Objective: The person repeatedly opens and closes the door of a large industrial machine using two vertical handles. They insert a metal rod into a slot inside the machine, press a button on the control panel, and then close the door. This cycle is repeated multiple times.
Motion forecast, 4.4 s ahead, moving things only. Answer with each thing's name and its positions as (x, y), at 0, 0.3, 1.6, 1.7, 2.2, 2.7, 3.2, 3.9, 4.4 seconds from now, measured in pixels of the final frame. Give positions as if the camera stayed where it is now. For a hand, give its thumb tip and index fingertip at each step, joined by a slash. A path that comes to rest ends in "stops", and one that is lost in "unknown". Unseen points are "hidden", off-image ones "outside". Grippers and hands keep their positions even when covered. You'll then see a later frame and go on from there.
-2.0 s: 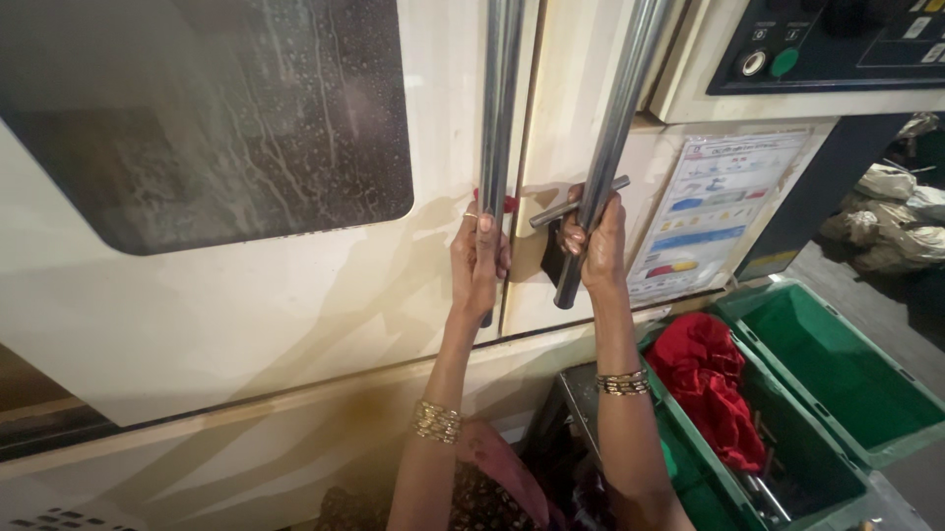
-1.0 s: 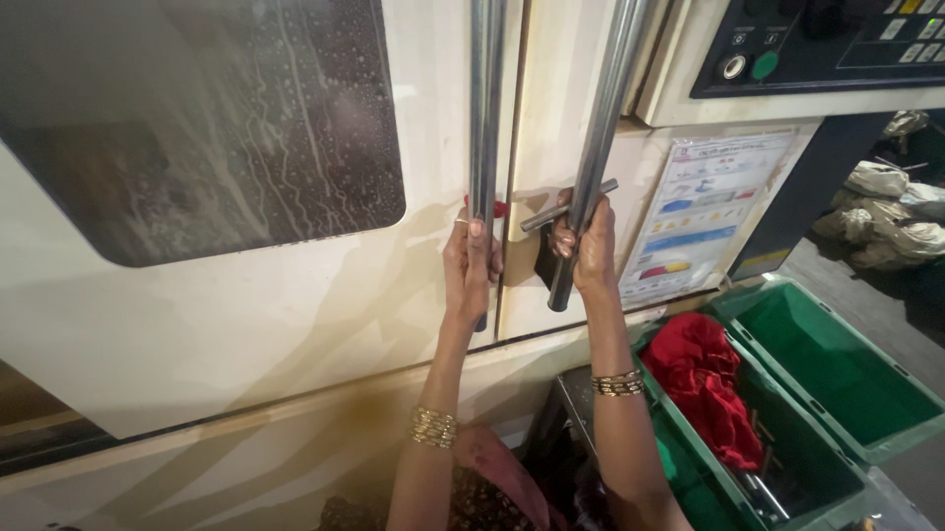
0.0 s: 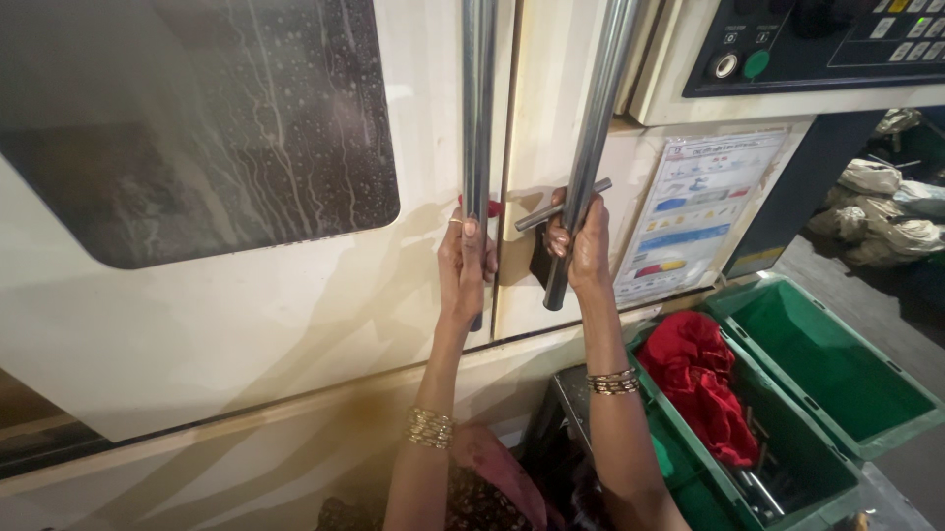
cream sliding machine door with window: (266, 217) (265, 217) (263, 214) (263, 215) (262, 216) (260, 216) (233, 215) (79, 243) outside
dull grey metal rod: (563, 205) (562, 205) (563, 203) (563, 204) (562, 204) (562, 203) (573, 200) (597, 206) (452, 233)
left hand: (469, 224)/(491, 215) (468, 223)/(490, 216) (468, 221)/(491, 220) (468, 222)/(490, 221) (467, 223)/(488, 216) (468, 221)/(488, 215) (435, 221)/(460, 206) (266, 248)/(310, 257) (103, 216)/(121, 230)
right hand: (606, 194)/(556, 204) (605, 193)/(555, 204) (606, 192)/(555, 203) (606, 193)/(555, 202) (604, 194)/(554, 204) (604, 191)/(555, 200) (616, 189)/(564, 198) (625, 195)/(601, 200) (440, 224)/(432, 230)

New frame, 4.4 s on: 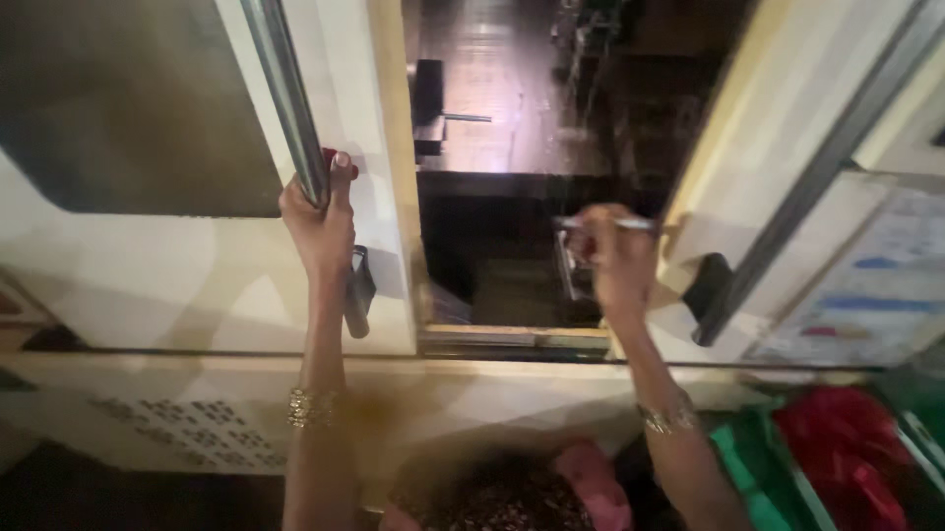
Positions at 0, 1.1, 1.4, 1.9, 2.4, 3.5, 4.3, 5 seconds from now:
cream sliding machine door with window: (185, 189) (123, 170) (118, 172) (121, 170) (119, 179) (126, 164) (282, 212) (358, 164)
dull grey metal rod: (608, 224) (501, 117) (504, 116) (533, 121) (481, 107) (473, 103) (473, 103) hidden
shiny machined metal rod: (467, 118) (467, 118) (486, 103) (494, 99) (502, 114) (484, 210) outside (851, 280)
left hand: (341, 154)/(346, 168) (273, 154)/(274, 167) (266, 156)/(269, 163) (270, 153)/(271, 166) (268, 156)/(265, 167) (262, 158)/(263, 171) (265, 206)/(280, 205) (459, 193)/(456, 198)
right hand: (596, 214)/(585, 219) (522, 99)/(496, 104) (519, 95)/(500, 105) (514, 109)/(518, 111) (485, 129)/(491, 114) (481, 227)/(488, 198) (929, 172)/outside (797, 297)/(822, 278)

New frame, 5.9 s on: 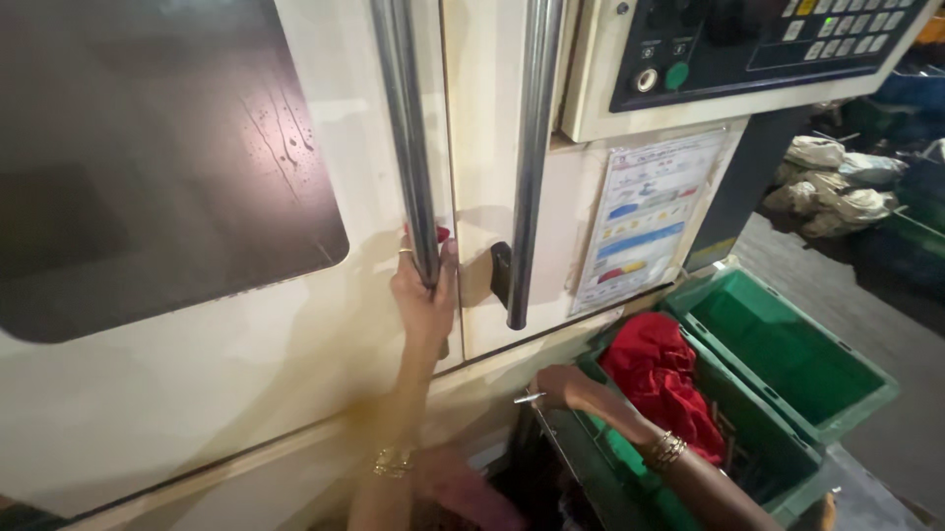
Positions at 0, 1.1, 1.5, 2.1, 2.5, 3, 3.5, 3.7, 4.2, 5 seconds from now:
shiny machined metal rod: (534, 397) (504, 371) (505, 372) (527, 342) (502, 371) (500, 370) (497, 376) (493, 379) (500, 375) (496, 367)
left hand: (449, 246)/(433, 233) (506, 374)/(485, 357) (506, 383)/(491, 364) (495, 385)/(480, 366) (505, 379)/(483, 359) (498, 377)/(480, 359) (502, 382)/(482, 356) (508, 379)/(487, 360) (499, 382)/(480, 358) (490, 372)/(457, 348)
right hand: (538, 404)/(542, 400) (519, 376)/(509, 367) (520, 373)/(512, 360) (531, 347)/(528, 339) (517, 374)/(510, 362) (517, 370)/(513, 360) (517, 375)/(510, 367) (517, 373)/(511, 364) (521, 366)/(515, 359) (517, 377)/(503, 359)

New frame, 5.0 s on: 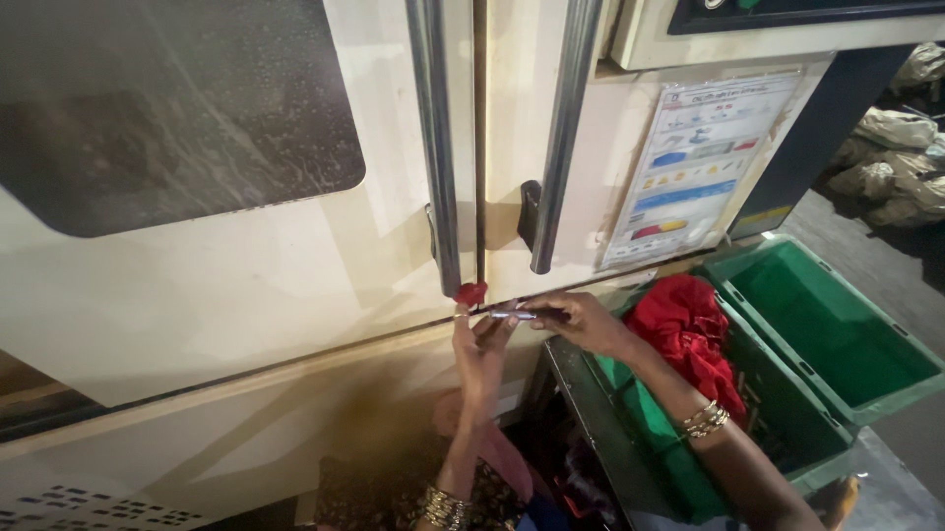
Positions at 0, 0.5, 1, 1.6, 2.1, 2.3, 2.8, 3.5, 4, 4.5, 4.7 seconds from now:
shiny machined metal rod: (517, 314) (507, 308) (539, 302) (551, 300) (532, 288) (532, 287) (535, 290) (561, 302) (552, 308) (556, 305) (559, 300)
left hand: (510, 318)/(478, 292) (512, 314)/(477, 284) (537, 329)/(497, 296) (544, 333)/(496, 293) (524, 322)/(484, 291) (523, 323)/(487, 290) (524, 324)/(487, 289) (529, 329)/(488, 294) (543, 327)/(502, 293) (541, 328)/(516, 304) (537, 327)/(518, 303)
right hand: (537, 326)/(524, 307) (535, 331)/(539, 323) (543, 298)/(537, 300) (557, 289)/(558, 275) (540, 316)/(544, 304) (540, 317)/(541, 307) (541, 323)/(542, 314) (550, 318)/(552, 280) (560, 308)/(559, 294) stops

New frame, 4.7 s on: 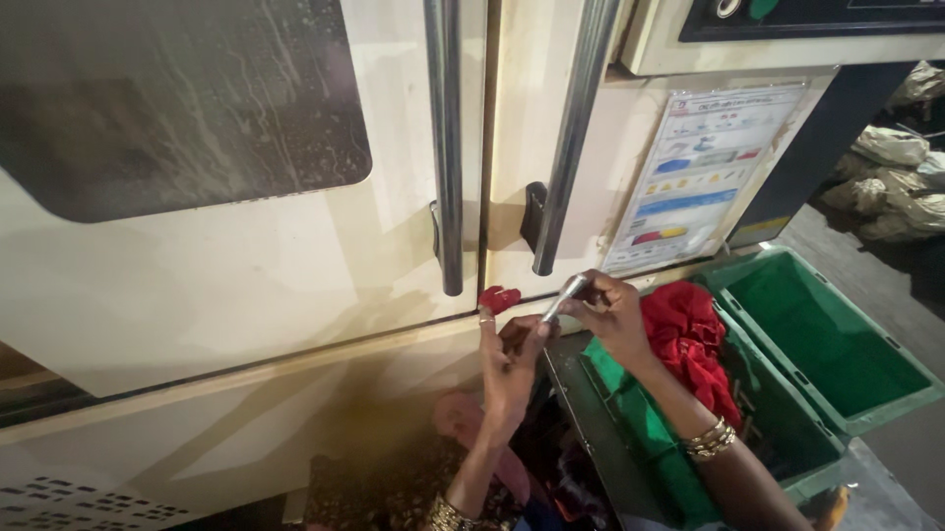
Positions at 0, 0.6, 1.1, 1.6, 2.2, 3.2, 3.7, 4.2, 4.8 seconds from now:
shiny machined metal rod: (563, 301) (542, 288) (540, 288) (540, 290) (558, 293) (543, 300) (539, 302) (556, 297) (548, 318)
left hand: (539, 328)/(520, 303) (521, 317)/(483, 302) (522, 319)/(489, 298) (524, 323)/(473, 305) (535, 327)/(486, 297) (525, 323)/(494, 304) (534, 331)/(499, 309) (543, 330)/(486, 301) (509, 321)/(490, 292)
right hand: (561, 305)/(562, 297) (547, 326)/(554, 312) (544, 323)/(546, 308) (542, 327)/(545, 314) (559, 306)/(553, 296) (540, 322)/(539, 310) (537, 323)/(539, 310) (559, 304)/(564, 298) (551, 322)/(546, 307)

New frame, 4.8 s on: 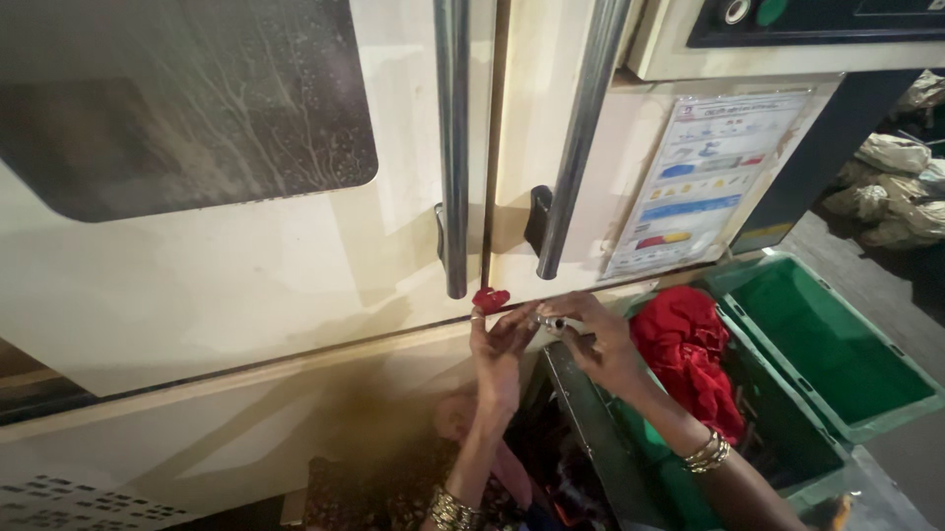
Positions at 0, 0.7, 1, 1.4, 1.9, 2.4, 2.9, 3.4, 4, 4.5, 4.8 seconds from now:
shiny machined metal rod: (551, 322) (619, 277) (546, 325) (533, 330) (526, 324) (524, 325) (527, 322) (534, 336) (534, 339) (544, 345) (541, 353)
left hand: (512, 324)/(493, 295) (535, 327)/(517, 308) (517, 330)/(500, 311) (520, 329)/(507, 305) (528, 334)/(487, 299) (523, 331)/(480, 299) (519, 325)/(485, 293) (517, 330)/(488, 288) (522, 337)/(485, 286) (527, 347)/(513, 300) (530, 351)/(502, 289)
right hand: (554, 325)/(549, 310) (616, 290)/(606, 277) (571, 330)/(555, 319) (537, 332)/(530, 320) (538, 332)/(532, 317) (535, 340)/(524, 323) (538, 339)/(524, 319) (547, 336)/(522, 341) (544, 343)/(525, 353) (556, 349)/(525, 352) (564, 354)/(522, 361)

